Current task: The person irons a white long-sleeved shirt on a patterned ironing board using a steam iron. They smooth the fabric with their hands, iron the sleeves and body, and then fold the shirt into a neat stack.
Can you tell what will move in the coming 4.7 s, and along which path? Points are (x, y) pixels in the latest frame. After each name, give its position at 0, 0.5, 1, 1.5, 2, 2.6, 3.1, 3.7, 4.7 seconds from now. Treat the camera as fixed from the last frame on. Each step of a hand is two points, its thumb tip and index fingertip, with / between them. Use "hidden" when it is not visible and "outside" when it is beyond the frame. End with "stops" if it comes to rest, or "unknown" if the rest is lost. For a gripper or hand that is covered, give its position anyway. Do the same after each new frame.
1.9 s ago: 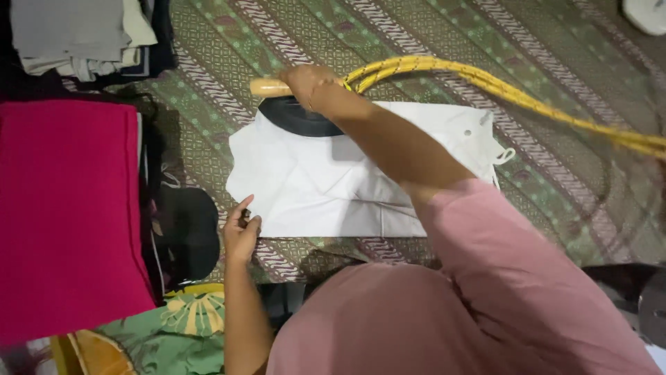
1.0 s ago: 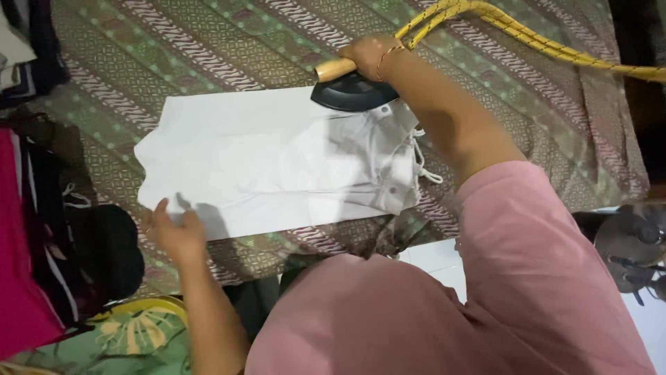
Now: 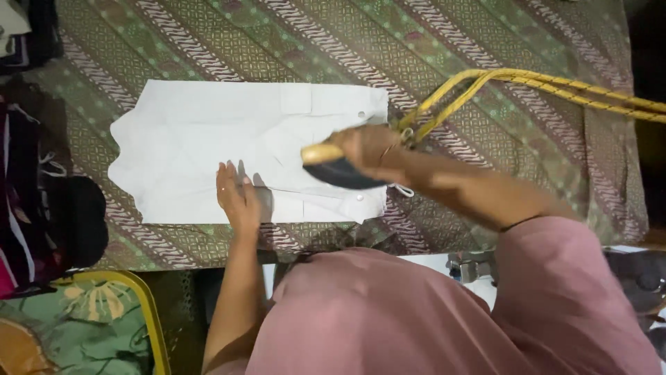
black steam iron with wooden handle: (349, 167) (356, 159) (419, 165) (463, 131) stops
white shirt with drawstrings: (252, 152) (252, 152) (252, 152) (252, 152) (252, 152) (256, 141) (224, 145) (206, 139) (161, 135)
left hand: (248, 178)/(231, 162) (257, 169)/(238, 153) (273, 176)/(248, 155) (310, 170)/(285, 142) (358, 156)/(342, 126) (394, 124)/(369, 112) (347, 114)/(325, 93) (173, 128)/(180, 128) (117, 122)/(108, 109)
right hand: (348, 141)/(349, 147) (361, 144)/(357, 130) (442, 146)/(439, 145) (450, 130)/(466, 115) (370, 149)/(382, 147) (375, 151)/(386, 144) (309, 146)/(328, 114) (220, 180)/(224, 142) (244, 172)/(259, 155)

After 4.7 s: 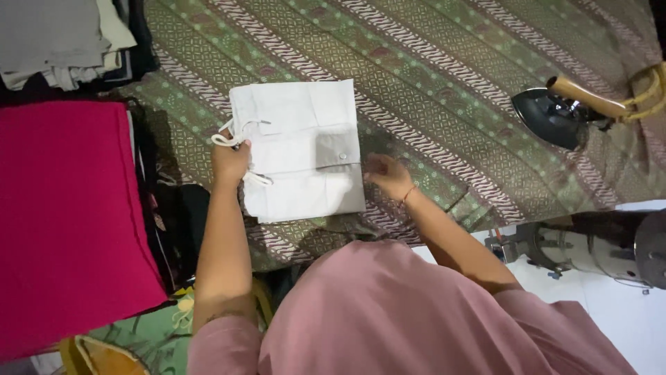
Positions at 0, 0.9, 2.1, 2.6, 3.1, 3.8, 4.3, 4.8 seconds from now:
black steam iron with wooden handle: (557, 116) (557, 116) (557, 116) (557, 116) (557, 116) (540, 107) (471, 98) (434, 105)
white shirt with drawstrings: (299, 150) (325, 152) (470, 138) stops
left hand: (248, 143)/(237, 132) (381, 204)/(383, 198) (425, 155)/(404, 130) (415, 123)/(397, 100) (415, 125)/(401, 101) (389, 135)/(379, 124) (386, 137)/(376, 131) (404, 172)/(395, 162)
right hand: (365, 178)/(371, 161) (369, 106)/(374, 104) (455, 148)/(477, 118) (438, 110)/(462, 85) (523, 89)/(539, 62) (558, 93)/(555, 78) (482, 55)/(476, 62) (437, 88)/(427, 82)

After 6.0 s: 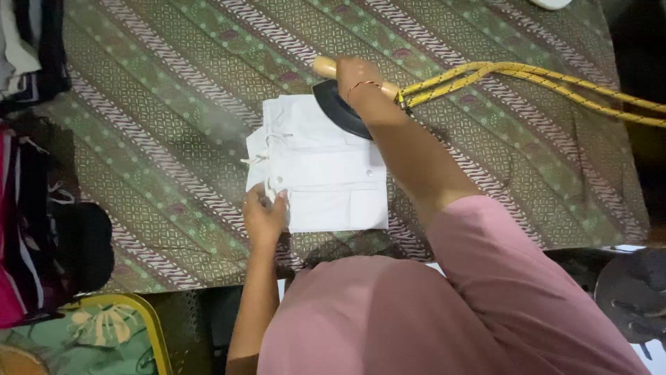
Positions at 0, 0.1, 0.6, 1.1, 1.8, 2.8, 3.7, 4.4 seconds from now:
black steam iron with wooden handle: (349, 104) (359, 101) (410, 119) (373, 126) (320, 127) (334, 146) (420, 168) (329, 219)
left hand: (283, 196)/(264, 187) (284, 198)/(265, 191) (286, 212)/(271, 209) (280, 216)/(268, 214) (274, 218)/(268, 215) (278, 217)/(270, 216) (277, 214)/(267, 208) (277, 216)/(271, 209)
right hand: (349, 75)/(346, 70) (360, 74)/(358, 68) (414, 94)/(411, 77) (384, 105)/(378, 92) (337, 100)/(325, 98) (334, 122)/(329, 123) (430, 154)/(433, 137) (346, 207)/(351, 195)

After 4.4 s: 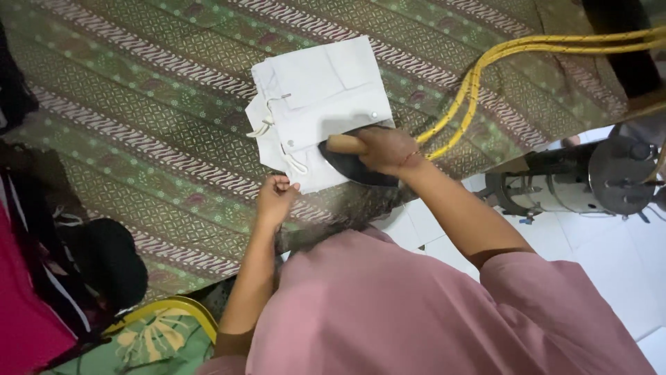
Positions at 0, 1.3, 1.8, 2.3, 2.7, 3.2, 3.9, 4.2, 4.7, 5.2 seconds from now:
black steam iron with wooden handle: (361, 159) (387, 167) (393, 165) (365, 186) (410, 178) (446, 139) (375, 66) (409, 43) (439, 35) (439, 35)
left hand: (296, 187)/(287, 182) (250, 182)/(242, 175) (251, 181)/(244, 174) (248, 178)/(240, 172) (253, 179)/(245, 175) (234, 188)/(223, 185) (265, 184)/(258, 179) (266, 186)/(257, 180) (255, 152)/(245, 149) (253, 82)/(240, 80)
right hand: (364, 158)/(366, 146) (394, 160)/(386, 150) (399, 153)/(401, 151) (361, 180)/(353, 173) (411, 169)/(405, 159) (448, 127)/(453, 121) (380, 38)/(377, 32) (419, 18)/(414, 6) (413, 116)/(418, 111) (384, 166)/(392, 160)

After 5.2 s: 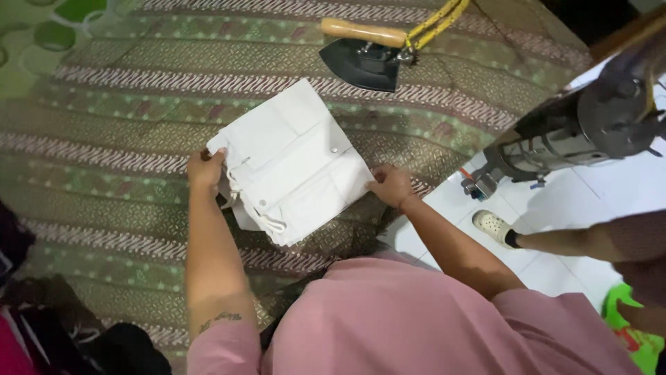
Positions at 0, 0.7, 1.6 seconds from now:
white shirt with drawstrings: (289, 161) (287, 161) (289, 133)
left hand: (223, 149)/(212, 151) (238, 116)/(230, 107) (226, 64)/(227, 48)
right hand: (368, 185)/(375, 176) (361, 183)/(365, 172) (367, 120)/(366, 109)

